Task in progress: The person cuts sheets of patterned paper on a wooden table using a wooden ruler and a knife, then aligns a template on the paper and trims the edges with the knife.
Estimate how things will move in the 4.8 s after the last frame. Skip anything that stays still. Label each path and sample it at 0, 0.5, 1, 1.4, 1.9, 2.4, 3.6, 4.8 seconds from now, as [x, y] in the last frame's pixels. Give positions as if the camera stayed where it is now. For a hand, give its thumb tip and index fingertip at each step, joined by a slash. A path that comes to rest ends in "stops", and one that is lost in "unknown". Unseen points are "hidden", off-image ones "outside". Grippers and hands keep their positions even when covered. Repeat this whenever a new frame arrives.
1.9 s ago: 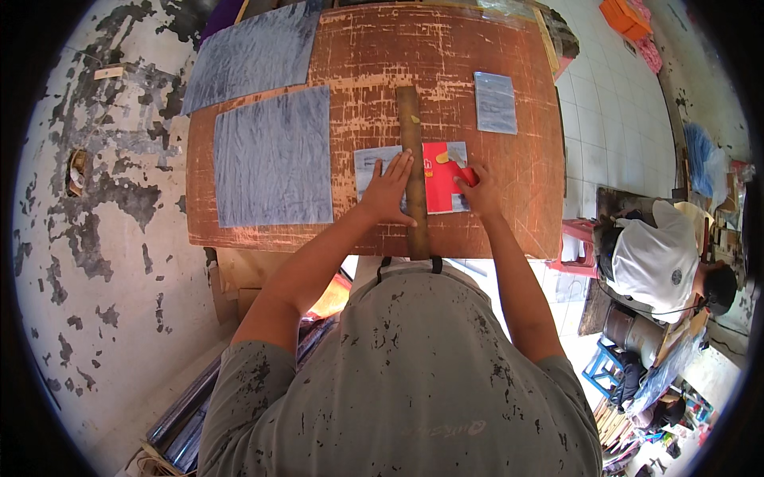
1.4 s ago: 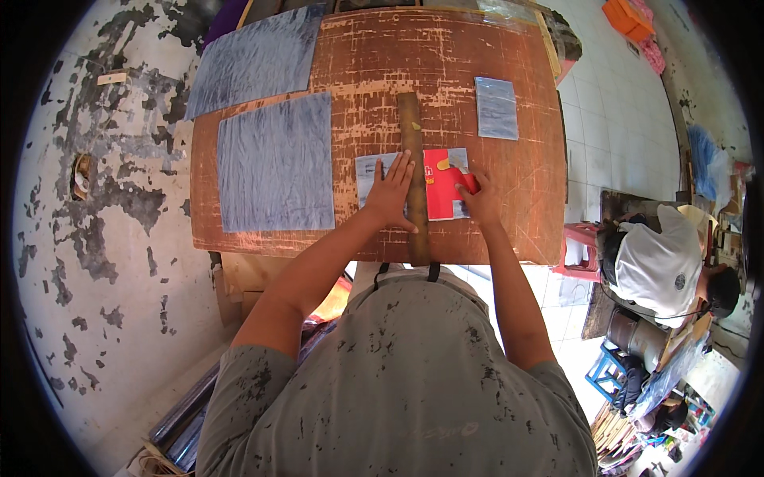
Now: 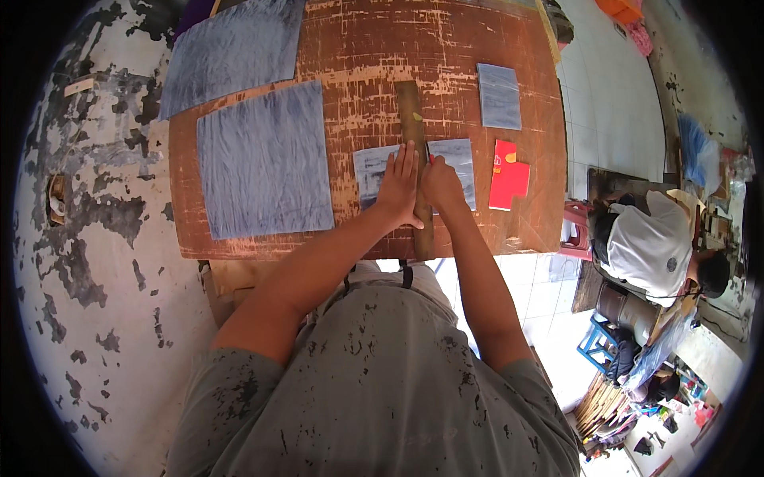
red utility knife: [430, 156] [431, 176] [434, 225] [445, 209] [428, 156] [437, 240] stops
right hand: [426, 163]/[434, 168] [424, 190]/[435, 187] [434, 235]/[439, 239] [441, 218]/[449, 221] [425, 162]/[435, 168] [437, 247]/[442, 249] stops

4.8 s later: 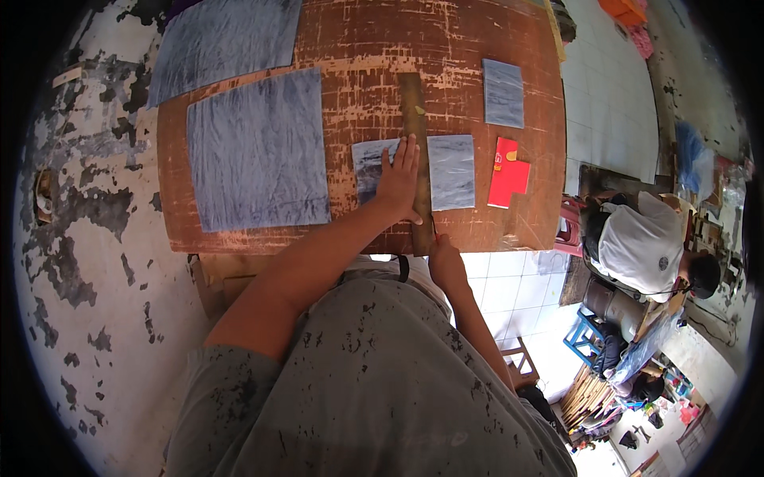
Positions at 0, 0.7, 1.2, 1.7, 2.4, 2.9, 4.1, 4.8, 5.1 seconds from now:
red utility knife: [436, 234] [430, 145] [434, 229] [437, 151] [434, 224] [442, 158] [444, 198] [431, 158] [435, 207]
right hand: [435, 241]/[439, 244] [428, 152]/[434, 160] [433, 238]/[438, 241] [433, 157]/[439, 164] [430, 233]/[436, 234] [438, 166]/[444, 171] [441, 204]/[447, 208] [426, 168]/[433, 170] [428, 214]/[433, 212]

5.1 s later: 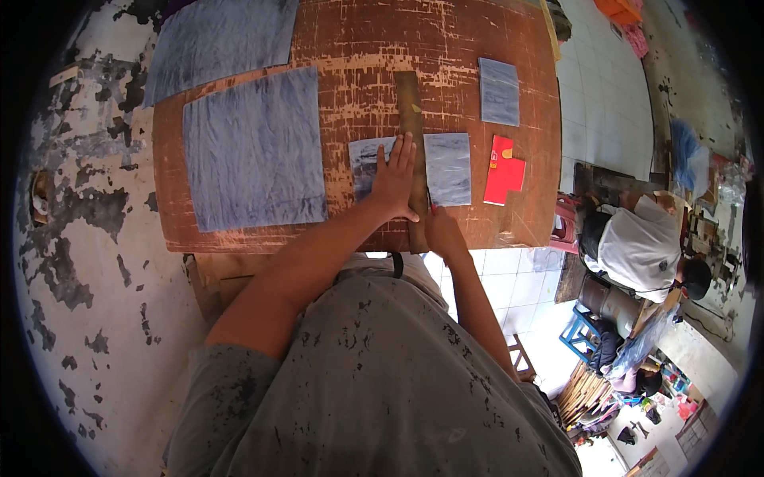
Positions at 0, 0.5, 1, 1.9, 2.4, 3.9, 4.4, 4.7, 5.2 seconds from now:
red utility knife: [431, 205] [442, 236] [471, 236] [476, 231] [480, 234] [467, 248] [476, 235] [488, 229] [478, 223]
right hand: [424, 212]/[429, 210] [439, 235]/[440, 246] [468, 227]/[456, 223] [482, 220]/[463, 206] [488, 234]/[461, 206] [476, 240]/[457, 226] [489, 223]/[468, 207] [486, 234]/[479, 204] [469, 222]/[469, 203]

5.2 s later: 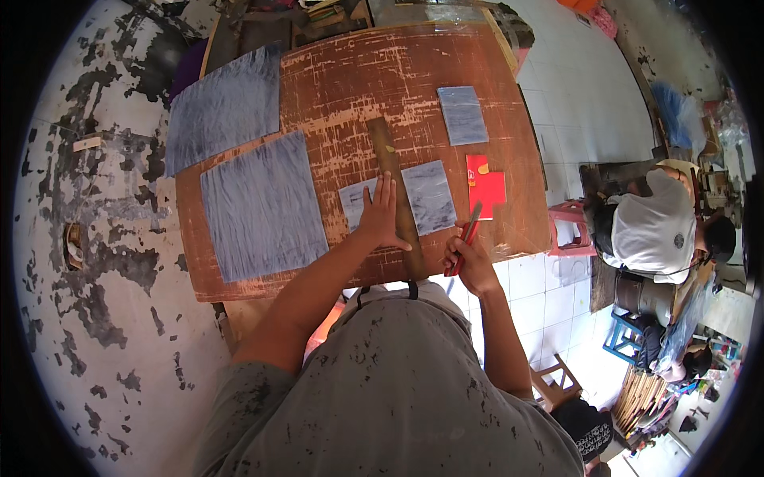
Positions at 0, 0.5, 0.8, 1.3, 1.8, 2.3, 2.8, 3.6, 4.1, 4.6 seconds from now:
red utility knife: [466, 240] [438, 218] [409, 182] [411, 190] [426, 252] [412, 178] [417, 208] [410, 177] [418, 212] [433, 217]
right hand: [455, 240]/[454, 224] [438, 223]/[442, 212] [405, 196]/[416, 191] [404, 209]/[416, 199] [414, 257]/[428, 254] [410, 188]/[421, 186] [413, 220]/[421, 211] [406, 187]/[417, 187] [414, 233]/[420, 228] [427, 228]/[437, 227]

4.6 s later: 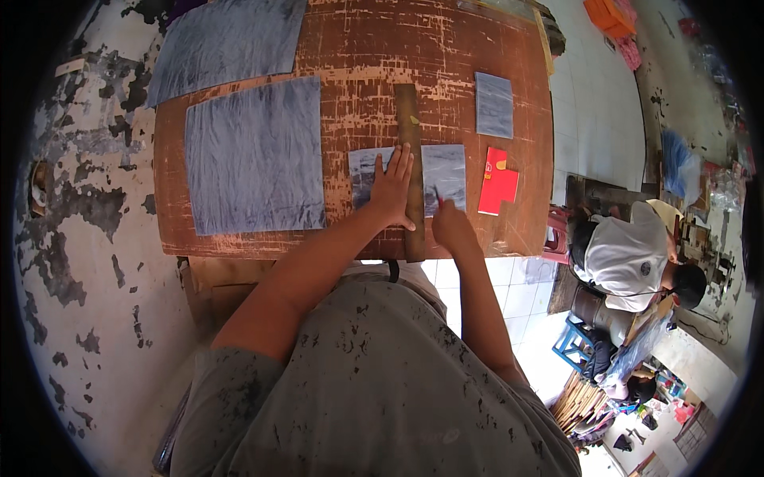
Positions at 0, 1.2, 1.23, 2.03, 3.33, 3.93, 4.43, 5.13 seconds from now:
red utility knife: [439, 199] [433, 229] [434, 222] [425, 208] [445, 247] [462, 203] [429, 177] [426, 175]
right hand: [433, 209]/[440, 210] [430, 232]/[435, 231] [431, 224]/[437, 222] [417, 219]/[425, 214] [434, 249]/[440, 246] [452, 203]/[457, 200] [414, 187]/[429, 178] [411, 186]/[427, 178]

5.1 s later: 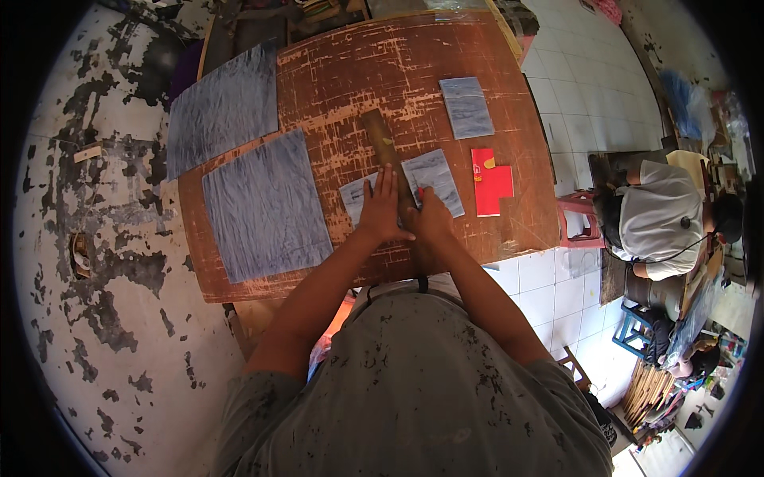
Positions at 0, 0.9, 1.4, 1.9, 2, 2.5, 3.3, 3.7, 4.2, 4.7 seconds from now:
red utility knife: [421, 193] [416, 188] [432, 234] [425, 191] [418, 175] [416, 185] [441, 225] [416, 168] [441, 246] [421, 171]
right hand: [409, 207]/[424, 196] [408, 207]/[420, 199] [424, 238]/[437, 241] [423, 200]/[434, 204] [414, 183]/[425, 187] [411, 205]/[418, 195] [435, 230]/[444, 238] [410, 183]/[420, 184] [434, 251]/[444, 251] [419, 181]/[427, 188]

